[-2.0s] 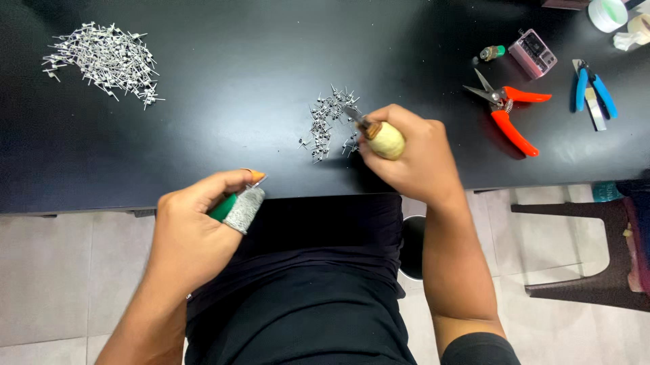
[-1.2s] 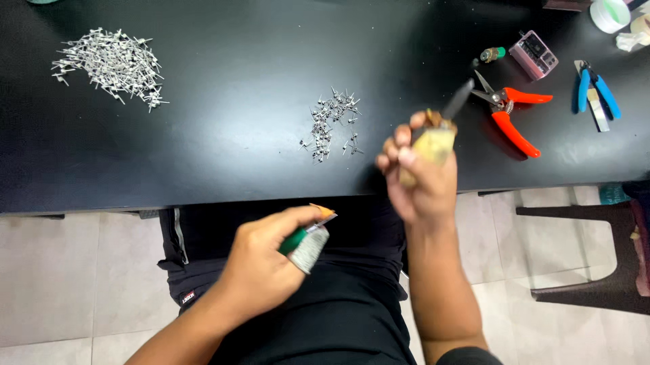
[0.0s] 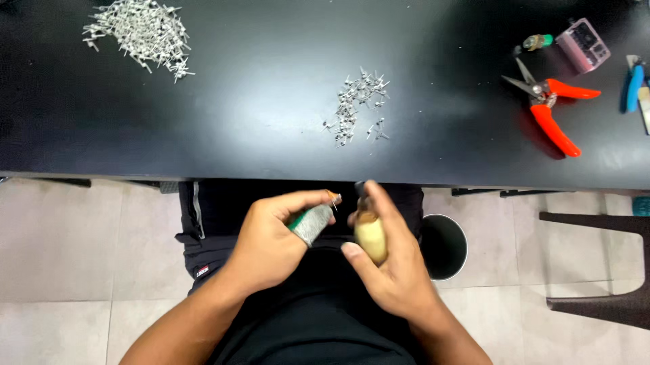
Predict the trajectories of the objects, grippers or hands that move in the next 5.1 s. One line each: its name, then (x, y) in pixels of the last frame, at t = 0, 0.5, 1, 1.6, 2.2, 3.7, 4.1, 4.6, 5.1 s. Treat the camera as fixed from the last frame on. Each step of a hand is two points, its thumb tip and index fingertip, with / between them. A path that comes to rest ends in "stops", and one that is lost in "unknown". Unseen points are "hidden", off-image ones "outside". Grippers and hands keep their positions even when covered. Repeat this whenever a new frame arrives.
carving knife with pale yellow handle: (368, 223) (353, 243) (353, 242) (355, 245) (354, 246) (357, 246) (358, 246) (355, 250) (359, 246)
green-handled pin holder tool: (299, 220) (295, 220) hidden hidden (288, 224) (290, 226) (298, 235) (308, 245) (309, 261)
small silver metal pin piece: (334, 204) (329, 201) (332, 196) (329, 200) (329, 204) (321, 203) (329, 208) (320, 211) (320, 241)
left hand: (329, 217)/(338, 198) (323, 220)/(331, 197) (307, 202)/(322, 192) (308, 213)/(323, 199) (323, 220)/(333, 204) (318, 219)/(318, 202) (308, 218)/(322, 215) (319, 220)/(325, 219) (312, 232)/(318, 215)
right hand: (348, 245)/(369, 184) (339, 254)/(341, 213) (343, 253)/(345, 211) (343, 253)/(344, 215) (341, 252)/(343, 215) (345, 261)/(345, 218) (345, 262)/(342, 219) (346, 261)/(340, 223) (361, 252)/(348, 217)

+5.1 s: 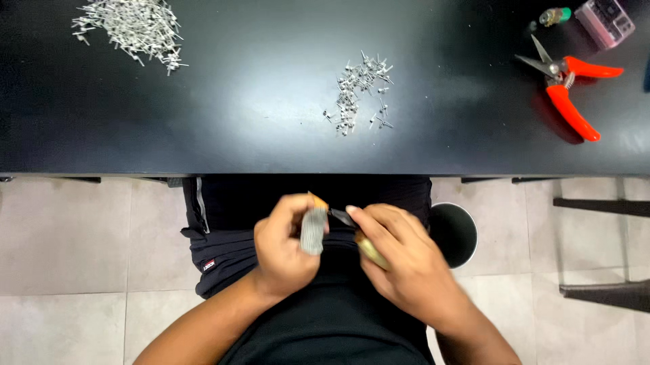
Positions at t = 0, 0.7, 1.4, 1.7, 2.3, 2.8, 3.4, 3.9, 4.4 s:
carving knife with pale yellow handle: (364, 240) (372, 285) (396, 237) (452, 119) (395, 93) (416, 87) (407, 98) (438, 198) (400, 207)
green-handled pin holder tool: (312, 257) (313, 295) (307, 277) (152, 116) (207, 166) (247, 196) (277, 209) hidden hidden
small silver metal pin piece: (323, 236) (322, 310) (311, 292) hidden hidden hidden hidden hidden hidden
small silver metal pin piece: hidden hidden hidden hidden hidden hidden hidden (373, 210) (357, 205)
left hand: (315, 227)/(321, 209) (309, 312)/(311, 309) (300, 288)/(310, 268) (183, 84)/(139, 51) (245, 139)/(209, 101) (280, 182)/(264, 146) (312, 203)/(305, 166) (326, 224)/(356, 215) (340, 229)/(362, 208)
right hand: (365, 246)/(352, 211) (374, 290)/(349, 283) (391, 240)/(387, 232) (415, 140)/(443, 102) (396, 115)/(391, 96) (403, 110)/(403, 87) (408, 115)/(403, 97) (387, 215)/(407, 192) (360, 223)/(378, 198)

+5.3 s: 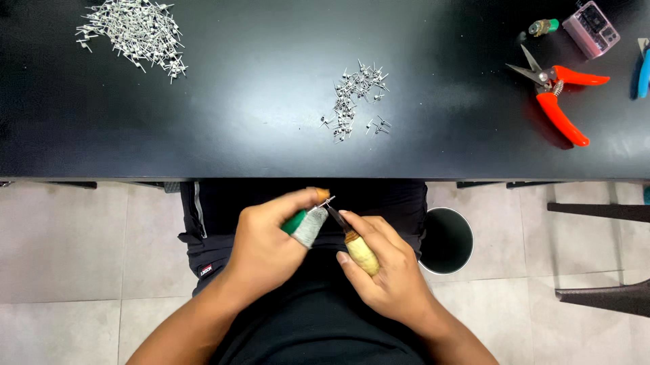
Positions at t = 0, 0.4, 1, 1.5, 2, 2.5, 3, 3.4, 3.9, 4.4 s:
green-handled pin holder tool: (296, 221) hidden hidden hidden (292, 224) (294, 227) (295, 230) (292, 237) (289, 245) (284, 230)
small silver metal pin piece: (328, 201) (326, 203) (325, 201) (330, 204) (330, 207) (325, 200) (321, 211) (322, 209) (316, 219) (316, 212)
left hand: (318, 218)/(326, 194) (323, 220)/(333, 214) (293, 216)/(317, 200) (323, 219)/(335, 208) (321, 223)/(335, 207) (300, 216)/(322, 206) (318, 223)/(318, 202) (307, 222)/(321, 215) (295, 228)/(313, 231) (306, 232)/(321, 207)
right hand: (342, 253)/(345, 213) (343, 249)/(343, 212) (340, 255)/(343, 215) (343, 253)/(345, 215) (343, 258)/(343, 215) (347, 257)/(346, 213) (345, 256)/(340, 215) (344, 258)/(341, 218) (344, 261)/(344, 218) (335, 263)/(333, 220)

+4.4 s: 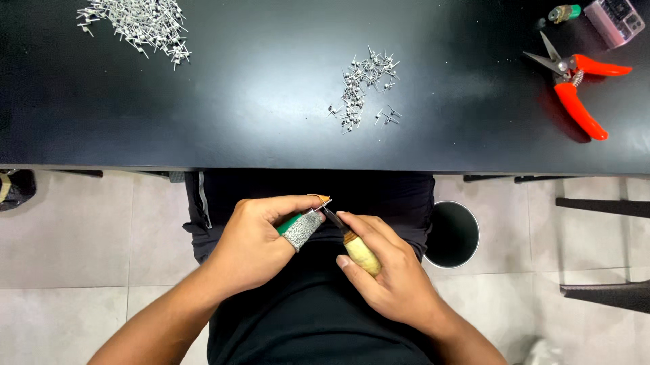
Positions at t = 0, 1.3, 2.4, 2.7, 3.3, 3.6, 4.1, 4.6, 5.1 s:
carving knife with pale yellow handle: (352, 242) (357, 243) (356, 243) (353, 243) (380, 277) (373, 285) (370, 272) (474, 119) (398, 102)
green-handled pin holder tool: (289, 223) (292, 223) (311, 241) (310, 251) (307, 292) (306, 295) (305, 288) (160, 105) (192, 141)
small silver metal pin piece: (323, 205) (327, 202) (324, 206) (324, 225) (322, 305) (319, 311) (318, 300) hidden hidden
left hand: (312, 225)/(328, 200) (316, 225)/(327, 203) (321, 216)/(326, 212) (320, 217)/(320, 208) (306, 304)/(305, 304) (303, 306)/(303, 310) (306, 297)/(307, 300) (187, 75)/(159, 51) (226, 118)/(200, 82)
right hand: (341, 257)/(340, 213) (346, 257)/(343, 214) (349, 255)/(342, 215) (350, 249)/(344, 211) (386, 279)/(359, 276) (383, 296)/(346, 287) (383, 285)/(348, 268) (427, 144)/(475, 84) (400, 116)/(394, 99)

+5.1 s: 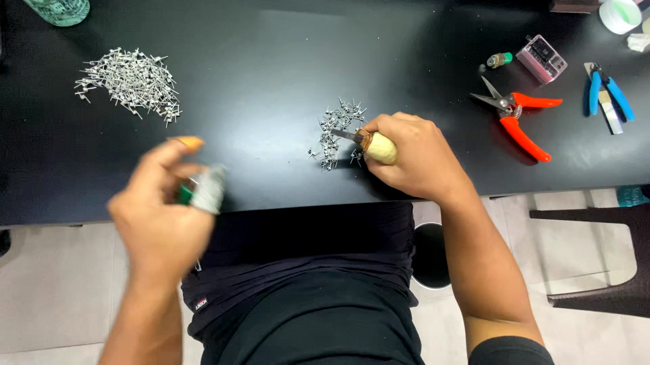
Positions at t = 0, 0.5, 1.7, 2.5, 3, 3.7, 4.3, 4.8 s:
carving knife with pale yellow handle: (370, 143) (394, 126) (382, 230) (348, 266) stops
green-handled pin holder tool: (187, 193) (288, 242) hidden (292, 249) (292, 250) (287, 251) (282, 251) (282, 243)
left hand: (217, 169)/(193, 141) (313, 239)/(312, 213) (311, 257)/(341, 233) (316, 245)/(323, 221) (317, 249)/(323, 224) (302, 238)/(311, 227) (315, 246)/(323, 226) (304, 240)/(318, 220)
right hand: (372, 155)/(365, 141) (373, 137)/(384, 118) (349, 241)/(356, 224) (337, 278)/(335, 236) (339, 277)/(338, 237) (338, 276)/(337, 236) (336, 278)/(335, 239) (336, 284)/(334, 243)

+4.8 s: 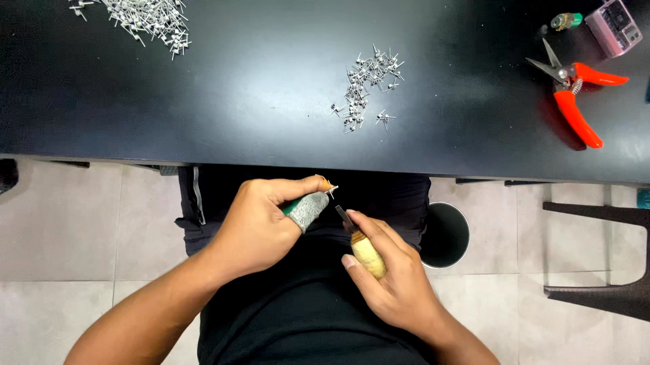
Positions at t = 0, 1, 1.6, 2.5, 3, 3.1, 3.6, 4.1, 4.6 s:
carving knife with pale yellow handle: (361, 243) (449, 202) (396, 109) (425, 100) (457, 91) (455, 126) (430, 180) (411, 195) (408, 203)
green-handled pin holder tool: (291, 207) (292, 207) (157, 105) (284, 210) (304, 212) (308, 214) (319, 223) stops
small silver metal pin piece: hidden hidden hidden hidden hidden hidden (365, 199) (361, 205) (356, 211)
left hand: (316, 206)/(333, 185) (303, 217)/(333, 191) (184, 95)/(180, 48) (307, 211)/(326, 180) (334, 209)/(343, 183) (336, 210)/(345, 189) (337, 218)/(349, 200) (340, 222)/(348, 208) (342, 230)/(349, 204)
right hand: (346, 256)/(349, 212) (420, 222)/(457, 170) (394, 120)/(390, 105) (389, 109)/(411, 89) (399, 120)/(424, 88) (401, 157)/(421, 118) (379, 201)/(406, 169) (364, 211)/(384, 190) (365, 208)/(385, 190)

